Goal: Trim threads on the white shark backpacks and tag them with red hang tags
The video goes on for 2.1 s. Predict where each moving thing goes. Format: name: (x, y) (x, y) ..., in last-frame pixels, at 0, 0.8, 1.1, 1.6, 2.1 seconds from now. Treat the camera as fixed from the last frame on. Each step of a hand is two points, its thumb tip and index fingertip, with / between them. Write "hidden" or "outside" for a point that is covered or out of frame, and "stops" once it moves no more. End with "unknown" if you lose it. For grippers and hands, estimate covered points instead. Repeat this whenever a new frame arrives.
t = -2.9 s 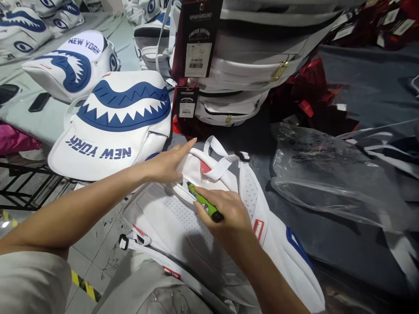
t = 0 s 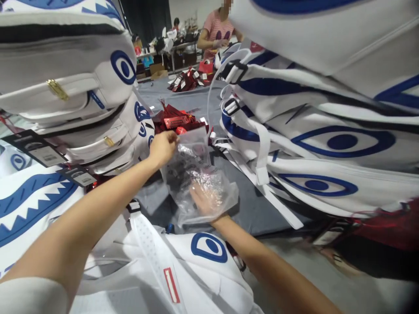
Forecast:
green thread trimmer: hidden (198, 197) (220, 221) outside (109, 266)
white shark backpack: (160, 266) (147, 293) (147, 290) stops
clear plastic bag of cards: (196, 179) (192, 172) (188, 172) stops
small black card: hidden (201, 194) (192, 227) outside (103, 266)
left hand: (176, 142)/(176, 143) (128, 242)/(140, 228) (84, 287)/(95, 275) outside (68, 292)/(60, 264)
right hand: (197, 195)/(187, 192) (201, 202)/(195, 201) (190, 213)/(190, 213) outside (113, 267)/(115, 266)

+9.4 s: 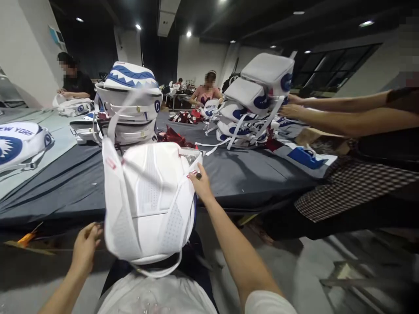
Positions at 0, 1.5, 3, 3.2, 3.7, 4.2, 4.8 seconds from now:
green thread trimmer: (198, 176) (213, 186) (188, 180) (189, 179) (192, 182) (192, 178) (172, 199)
white shark backpack: (151, 201) (159, 188) (153, 180) (154, 179) (157, 184) (160, 170) (171, 210)
right hand: (189, 177)/(194, 167) (204, 178)/(207, 176) (180, 177)/(181, 182) (180, 177)/(181, 182) (181, 179)/(183, 183) (179, 179)/(177, 168) (168, 200)/(162, 192)

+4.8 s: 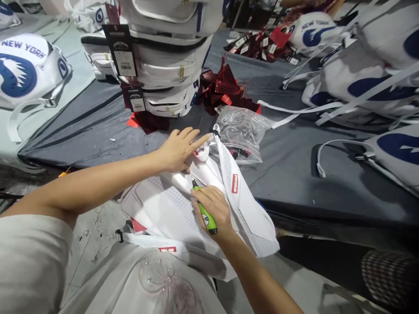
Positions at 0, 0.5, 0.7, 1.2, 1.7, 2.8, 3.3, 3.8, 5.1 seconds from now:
green thread trimmer: (205, 209) (212, 188) (208, 184) (207, 183) (201, 182) (191, 181) (182, 178) (180, 177) (175, 176)
white shark backpack: (196, 209) (194, 206) (191, 202) (190, 198) (187, 200) (202, 202) (203, 196) (202, 196) (195, 196)
left hand: (190, 171)/(209, 136) (193, 168)/(210, 142) (191, 166)/(206, 140) (191, 167)/(206, 138) (189, 164)/(203, 139) (168, 165)/(186, 135) (163, 164)/(175, 128) (164, 164)/(170, 130) (164, 162)/(171, 132)
right hand: (197, 204)/(191, 193) (204, 189)/(202, 180) (204, 185)/(198, 179) (201, 181)/(193, 178) (197, 181)/(193, 177) (185, 180)/(181, 172) (176, 175)/(172, 170) (173, 174)/(170, 168) (172, 174)/(169, 170)

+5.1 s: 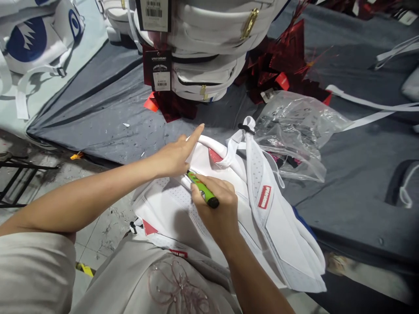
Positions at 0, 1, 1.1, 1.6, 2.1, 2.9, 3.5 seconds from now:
green thread trimmer: (202, 188) (201, 187) (200, 184) (279, 156) (283, 154) (301, 239) (208, 186)
white shark backpack: (226, 218) (197, 206) (193, 202) (191, 207) (190, 203) (203, 209) (203, 213)
small black card: hidden hidden hidden hidden hidden (265, 191) (196, 179)
left hand: (187, 165)/(203, 125) (187, 163)/(196, 125) (188, 163)/(196, 125) (188, 162)/(196, 126) (187, 161)/(196, 126) (194, 168)/(199, 127) (179, 190)/(183, 163)
right hand: (199, 186)/(195, 179) (192, 182)/(189, 182) (196, 186)/(193, 188) (277, 158)/(278, 153) (288, 157)/(282, 156) (303, 209)/(282, 200) (216, 191)/(208, 192)

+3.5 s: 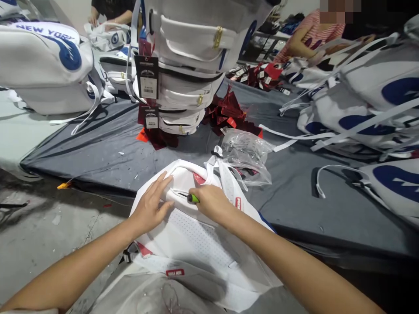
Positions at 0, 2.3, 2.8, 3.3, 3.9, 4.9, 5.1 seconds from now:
green thread trimmer: (192, 198) (314, 208) (241, 215) (178, 220) (254, 234) (269, 254) (292, 258)
white shark backpack: (193, 235) (345, 177) stops
white shark backpack: (206, 31) outside hidden (200, 236) (203, 208) (200, 197) (192, 191)
right hand: (199, 201)/(194, 203) (280, 186)/(269, 185) unknown

